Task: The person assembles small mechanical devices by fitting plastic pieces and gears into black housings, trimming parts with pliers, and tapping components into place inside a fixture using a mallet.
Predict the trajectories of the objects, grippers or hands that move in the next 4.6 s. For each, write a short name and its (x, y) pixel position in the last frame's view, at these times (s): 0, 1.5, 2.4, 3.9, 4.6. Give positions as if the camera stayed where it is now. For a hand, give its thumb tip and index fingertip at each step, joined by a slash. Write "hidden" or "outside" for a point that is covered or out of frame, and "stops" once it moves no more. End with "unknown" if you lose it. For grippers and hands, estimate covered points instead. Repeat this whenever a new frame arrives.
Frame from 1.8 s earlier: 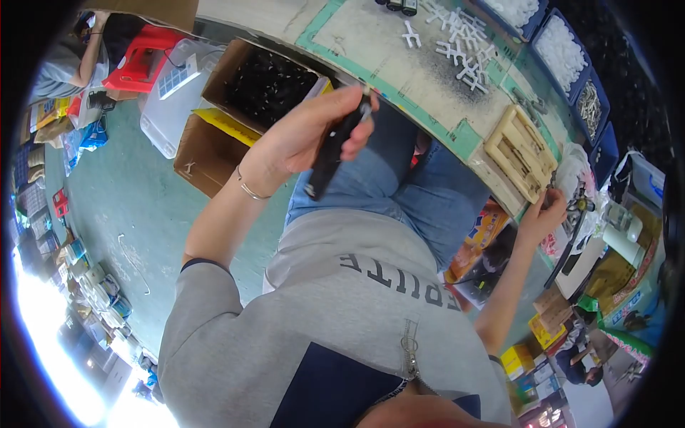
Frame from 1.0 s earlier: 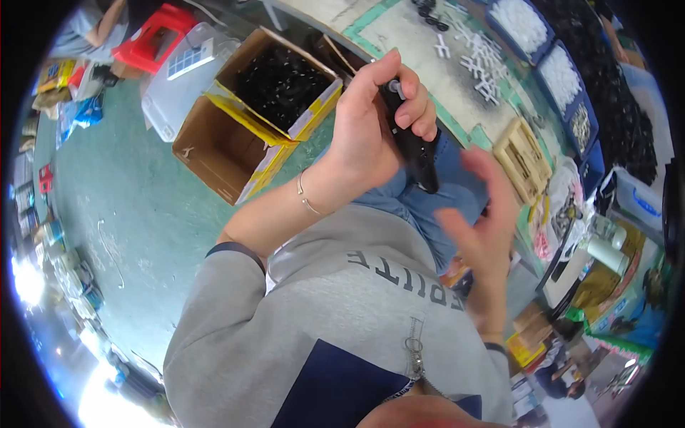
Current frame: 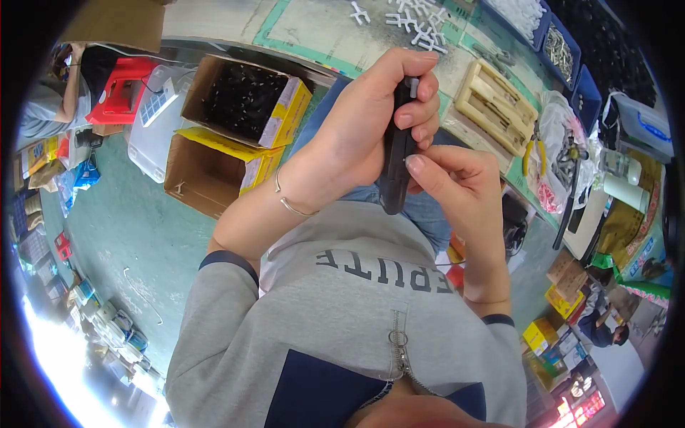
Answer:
left hand: (421, 52)/(413, 92) (278, 52)/(277, 53) (288, 66)/(285, 60) (460, 123)/(483, 95) outside
right hand: (410, 157)/(406, 170) (360, 167)/(362, 149) (600, 91)/(601, 89) (509, 135)/(514, 125) (506, 125)/(516, 133)

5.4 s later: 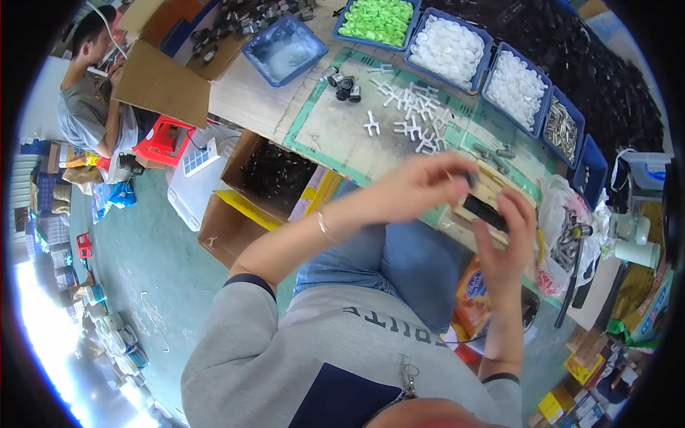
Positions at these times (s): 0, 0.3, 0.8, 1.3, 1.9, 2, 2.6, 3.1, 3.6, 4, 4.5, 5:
small silver and black motor: (470, 179) (478, 215) (472, 202) (483, 208) (480, 208) (481, 208) (479, 207) stops
left hand: (466, 187)/(478, 168) (475, 219)/(488, 210) (443, 205)/(448, 190) (466, 217)/(478, 204) (476, 217)/(478, 207) (477, 216)/(480, 207) (476, 215)/(479, 209) (473, 219)/(488, 203) (513, 91)/(515, 82) (536, 91)/(532, 85) (535, 94)/(532, 90) (526, 80)/(523, 74)
right hand: (482, 218)/(499, 196) (476, 228)/(485, 212) (478, 213)/(484, 203) (492, 220)/(499, 209) (426, 360)/(436, 362) (407, 369)/(417, 371) (371, 369)/(386, 362) (357, 406)/(388, 385) (578, 170)/(581, 186) (557, 130)/(561, 130) (566, 130)/(566, 129) (572, 132)/(573, 124)

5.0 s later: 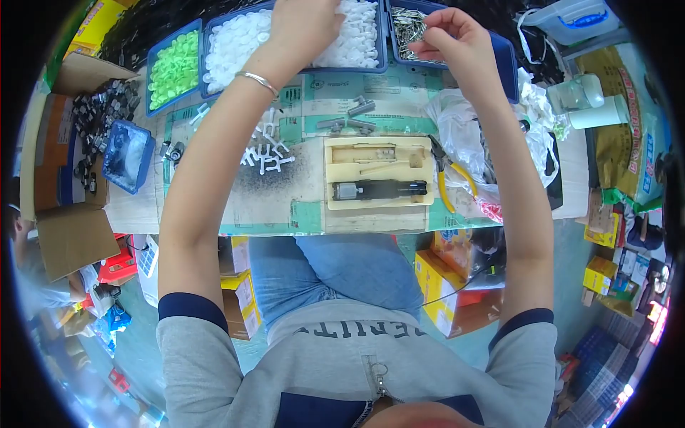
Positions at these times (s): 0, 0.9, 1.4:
white plastic gear: hidden (371, 92) (376, 130)
small metal shaft: (418, 41) (382, 92) (384, 132)
left hand: (336, 16)/(330, 12) (352, 90)/(369, 85) (351, 131)/(366, 123)
right hand: (427, 32)/(423, 23) (388, 97)/(400, 81) (385, 137)/(395, 131)

